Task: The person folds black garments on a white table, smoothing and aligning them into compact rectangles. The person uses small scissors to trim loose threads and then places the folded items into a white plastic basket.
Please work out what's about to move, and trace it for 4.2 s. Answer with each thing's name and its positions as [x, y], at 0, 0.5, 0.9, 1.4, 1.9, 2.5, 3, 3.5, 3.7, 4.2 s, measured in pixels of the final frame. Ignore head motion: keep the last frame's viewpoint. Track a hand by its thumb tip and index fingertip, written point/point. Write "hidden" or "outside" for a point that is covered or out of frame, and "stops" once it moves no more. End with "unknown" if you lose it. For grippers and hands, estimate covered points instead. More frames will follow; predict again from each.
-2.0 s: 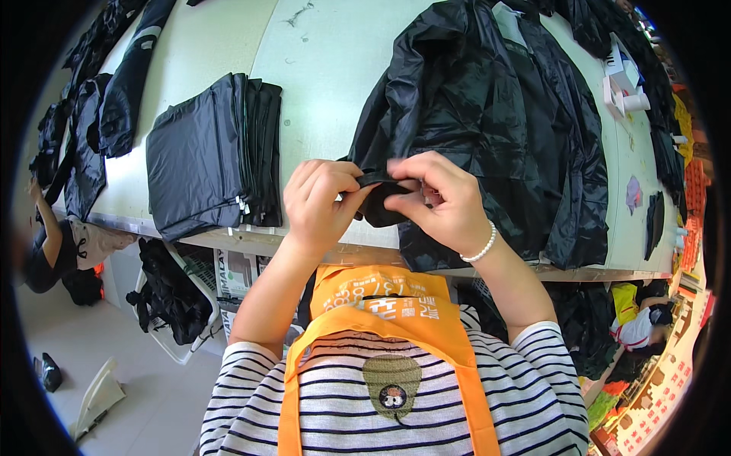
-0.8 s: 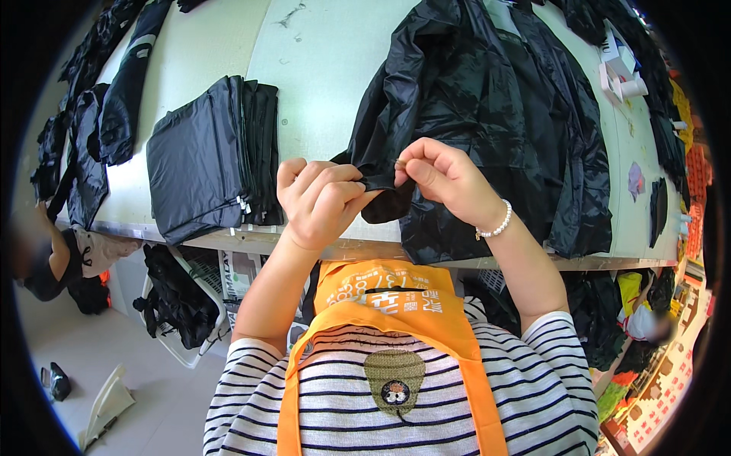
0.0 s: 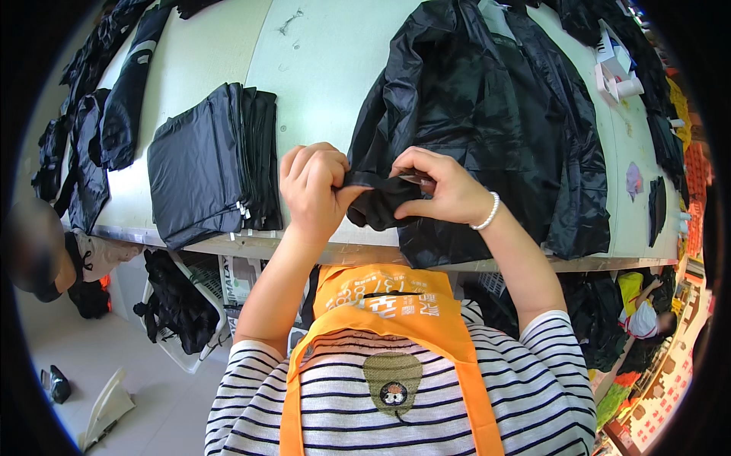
black nylon jacket: [485, 125] [498, 127] [522, 151] [505, 158] [511, 168] [531, 187] [579, 197] [566, 190] [558, 192] [563, 196]
small thread scissors: [416, 178] [362, 187] [455, 149] [437, 245] [549, 251] [576, 235] [601, 237] [602, 243] [586, 247] [589, 240]
left hand: [376, 174]/[335, 178] [298, 125]/[281, 121] [405, 199]/[394, 208] [381, 175]/[397, 167] [370, 286]/[336, 234] [298, 288]/[281, 283] [595, 245]/[602, 235] [578, 232]/[580, 230] [577, 229]/[578, 225] [583, 229]/[582, 227]
right hand: [396, 217]/[398, 182] [346, 190]/[360, 189] [439, 139]/[449, 139] [433, 246]/[438, 238] [549, 255]/[556, 242] [572, 232]/[566, 239] [596, 232]/[593, 244] [605, 242]/[596, 238] [586, 252]/[586, 249] [587, 244]/[591, 245]

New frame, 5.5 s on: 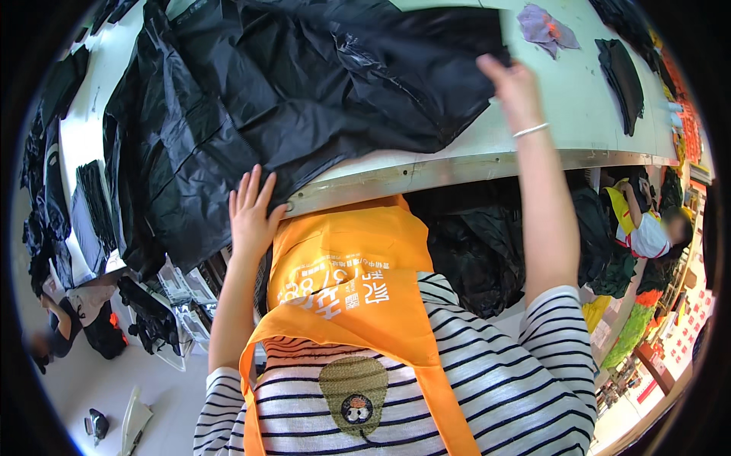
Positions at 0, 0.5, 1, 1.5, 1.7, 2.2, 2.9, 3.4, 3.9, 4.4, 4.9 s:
black nylon jacket: [274, 108] [296, 101] [253, 110] [263, 102] [269, 94] [236, 89] [248, 95] [234, 99] [222, 119] [219, 116] [227, 105]
small thread scissors: [504, 63] [522, 102] [544, 44] [527, 77] [522, 86] [510, 95] [480, 116] [470, 134] [437, 146] [475, 119] [586, 89]
left hand: [283, 206]/[272, 176] [306, 201]/[297, 166] [364, 213]/[365, 182] [253, 218]/[222, 199] [251, 218]/[222, 202] [172, 225]/[195, 202] [421, 137]/[420, 104] [376, 128]/[380, 111] [355, 151]/[354, 121] [378, 136]/[361, 90] [386, 134]/[369, 92]
right hand: [477, 60]/[481, 66] [514, 103]/[519, 110] [521, 31]/[518, 32] [514, 101]/[533, 105] [503, 86]/[514, 92] [265, 243]/[247, 239] [454, 115]/[450, 124] [435, 128]/[448, 126] [410, 132]/[412, 134] [441, 98]/[439, 102] [559, 66]/[550, 67]

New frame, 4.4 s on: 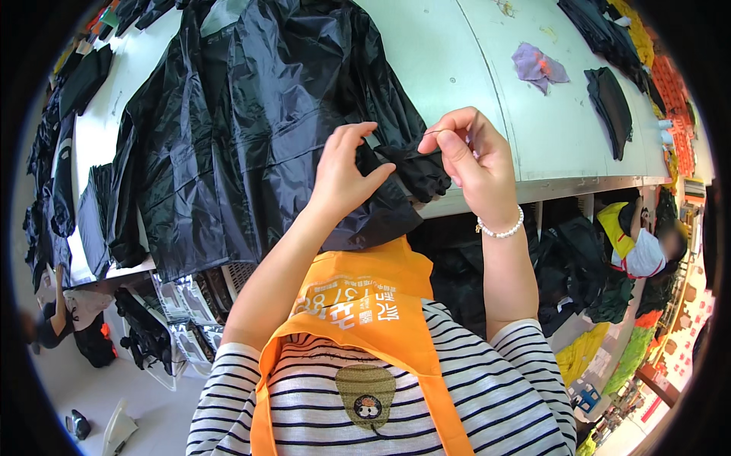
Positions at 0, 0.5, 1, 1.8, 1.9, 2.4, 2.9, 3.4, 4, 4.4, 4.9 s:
black nylon jacket: [251, 137] [254, 129] [251, 137] [253, 140] [254, 140] [254, 139] [262, 147] [261, 143] stops
small thread scissors: [468, 148] [560, 115] [496, 111] [396, 163] [397, 160] [405, 157] [406, 177] stops
left hand: [386, 166]/[373, 126] [393, 165]/[379, 128] [365, 146]/[366, 147] [380, 140]/[379, 141] [382, 138]/[381, 139] [338, 180]/[332, 182] [270, 288]/[258, 292] [375, 172]/[372, 163] [367, 166]/[366, 172] [378, 174]/[374, 176] [378, 172]/[372, 177]
right hand: [441, 132]/[440, 136] [537, 99]/[529, 100] [478, 102]/[493, 96] [394, 170]/[402, 161] [394, 167]/[404, 160] [400, 164]/[411, 154] [385, 183]/[393, 174] [386, 185]/[390, 178] stops

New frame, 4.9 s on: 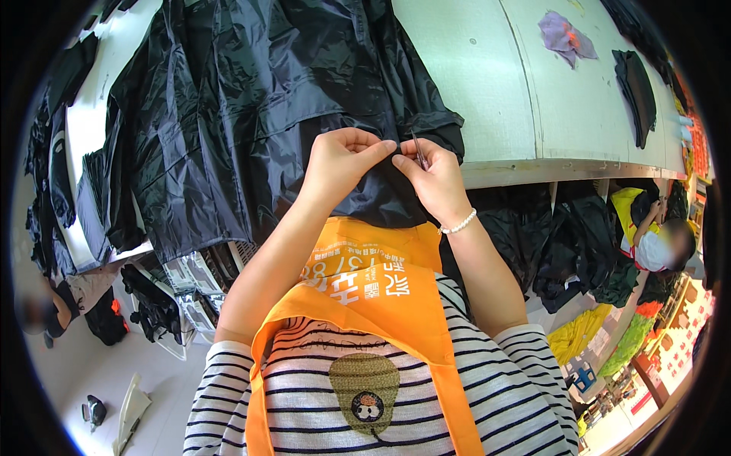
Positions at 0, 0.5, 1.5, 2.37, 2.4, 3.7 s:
black nylon jacket: [251, 114] [252, 116] [247, 123] [252, 113] [249, 114] [214, 111]
small thread scissors: [419, 154] [412, 142] [390, 145] [519, 108] [528, 104] [430, 131]
left hand: [384, 143]/[377, 148] [380, 144]/[381, 145] [379, 144]/[375, 146] [342, 168]/[343, 151] [363, 157]/[363, 136] [326, 73]/[330, 82]
right hand: [393, 160]/[396, 154] [406, 158]/[419, 136] [399, 154]/[404, 149] [499, 108]/[493, 106] [511, 102]/[500, 102] [395, 164]/[390, 114]

